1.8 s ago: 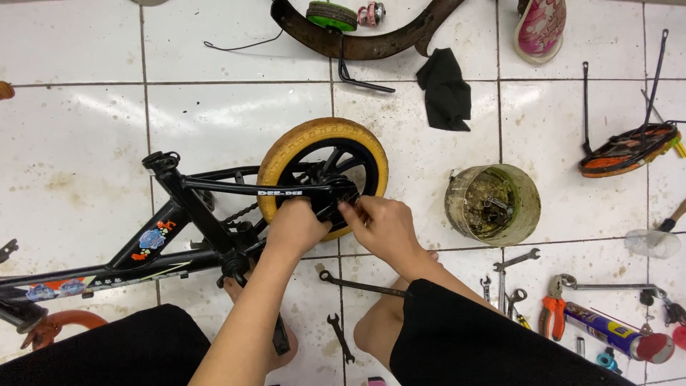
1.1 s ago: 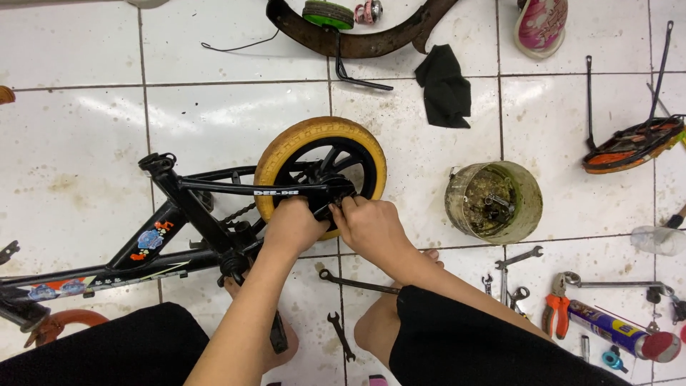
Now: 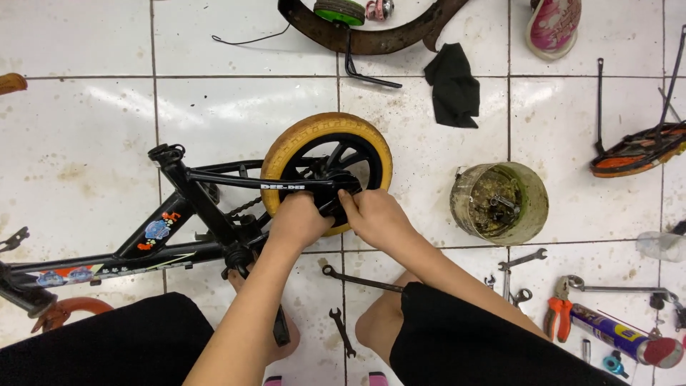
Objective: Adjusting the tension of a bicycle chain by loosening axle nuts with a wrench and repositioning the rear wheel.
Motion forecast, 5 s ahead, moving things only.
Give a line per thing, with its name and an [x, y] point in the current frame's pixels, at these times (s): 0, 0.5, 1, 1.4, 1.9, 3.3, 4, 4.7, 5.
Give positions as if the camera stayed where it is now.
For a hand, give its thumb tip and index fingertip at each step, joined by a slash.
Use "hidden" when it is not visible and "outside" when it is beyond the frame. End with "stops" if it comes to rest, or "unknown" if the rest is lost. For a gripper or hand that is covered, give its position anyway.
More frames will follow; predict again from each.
right hand: [343, 197]/[356, 230] [343, 202]/[355, 213] [342, 209]/[354, 218] [345, 208]/[355, 220] [353, 207]/[356, 217] [348, 211]/[348, 219] [348, 202]/[350, 219] [348, 201]/[352, 219] [348, 195]/[341, 209]

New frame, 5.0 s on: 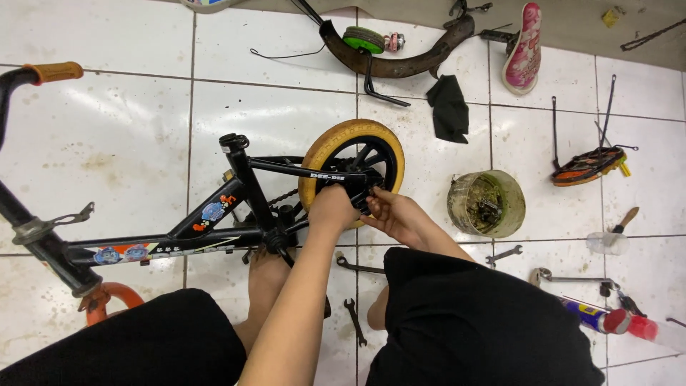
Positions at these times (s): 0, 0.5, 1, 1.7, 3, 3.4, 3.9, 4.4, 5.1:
long dark offset ring wrench: [373, 269] [373, 269] [373, 269] [408, 243] [359, 239] [396, 224] [394, 219] [359, 237] [390, 235]
left hand: [351, 214]/[342, 204] [352, 213]/[341, 202] [350, 211]/[340, 202] [353, 207]/[337, 201] [348, 207]/[334, 205] [346, 209]/[332, 207] [345, 208]/[335, 209] [344, 208]/[333, 209] [343, 218]/[323, 191]
right hand: [375, 189]/[369, 202] [373, 202]/[383, 200] [369, 193]/[368, 211] [410, 241]/[406, 250] [371, 221]/[361, 245] [397, 215]/[404, 236] [391, 209]/[399, 229] [369, 219]/[365, 244] [392, 228]/[393, 247]

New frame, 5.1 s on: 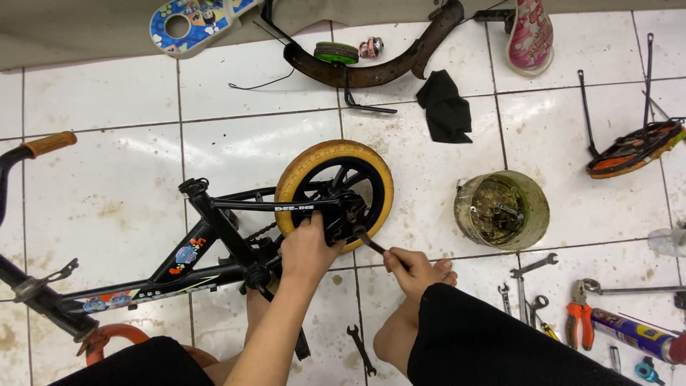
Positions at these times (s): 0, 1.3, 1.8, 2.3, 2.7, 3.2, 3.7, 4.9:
long dark offset ring wrench: [392, 258] [380, 251] [378, 283] [396, 229] [397, 212] [394, 220] [391, 218] [359, 260]
right hand: [387, 254]/[391, 275] [373, 241]/[381, 270] [379, 260]/[380, 283] [389, 232]/[395, 243] [386, 215]/[401, 222] [385, 225]/[394, 233] [382, 223]/[400, 232] [360, 243]/[356, 264]

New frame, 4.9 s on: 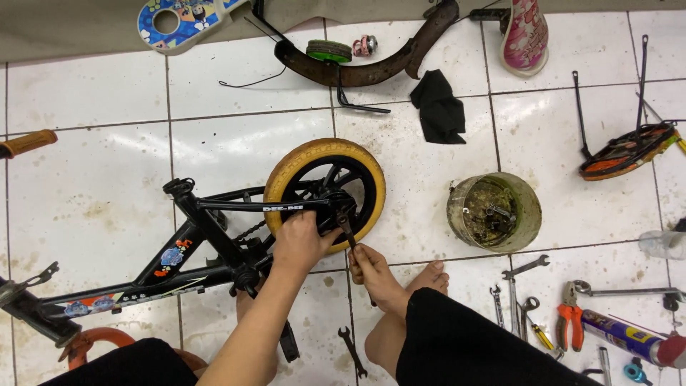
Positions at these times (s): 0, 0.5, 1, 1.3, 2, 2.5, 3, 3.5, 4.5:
long dark offset ring wrench: [358, 261] [382, 263] [392, 218] [395, 210] [394, 223] [366, 281] [393, 229] [397, 216] [391, 242]
right hand: [359, 244]/[355, 265] [375, 258]/[375, 275] [385, 224]/[389, 230] [383, 214]/[388, 218] [379, 229]/[382, 233] [360, 264]/[360, 283] [382, 233]/[386, 239] [379, 224]/[384, 226] [378, 240]/[383, 255]

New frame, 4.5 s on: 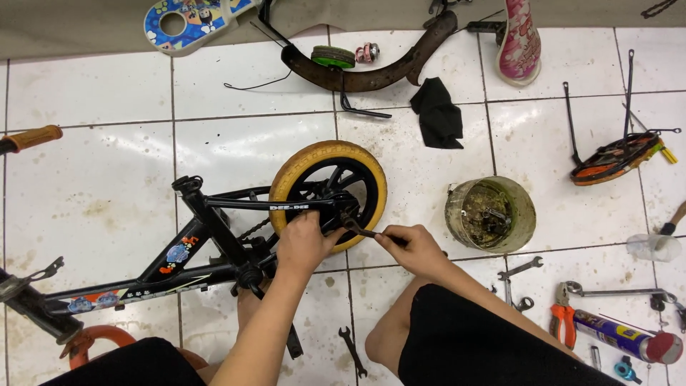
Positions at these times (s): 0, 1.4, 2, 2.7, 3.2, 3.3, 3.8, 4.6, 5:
long dark offset ring wrench: [391, 239] [395, 254] [395, 211] [389, 246] [389, 230] [380, 245] [354, 278] [396, 196] [367, 257]
right hand: [379, 238]/[384, 252] [380, 247]/[385, 269] [381, 217]/[388, 223] [377, 238]/[383, 261] [372, 229]/[384, 245] [365, 236]/[370, 255] [354, 258]/[350, 284] [375, 213]/[391, 211] [361, 239]/[361, 261]

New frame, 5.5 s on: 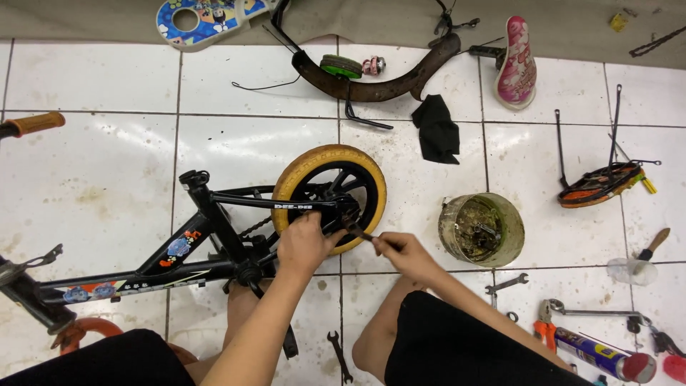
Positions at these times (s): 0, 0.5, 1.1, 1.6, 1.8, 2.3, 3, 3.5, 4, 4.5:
long dark offset ring wrench: [388, 246] [397, 198] [401, 212] [395, 192] [395, 205] [353, 263] [398, 213] [391, 221] [389, 227] [339, 267]
right hand: [371, 244]/[375, 260] [373, 217]/[393, 213] [387, 220]/[399, 224] [373, 210]/[393, 208] [373, 215]/[389, 217] [347, 236]/[347, 267] [375, 221]/[392, 228] [371, 220]/[378, 235] [370, 226]/[383, 239] [347, 236]/[340, 264]

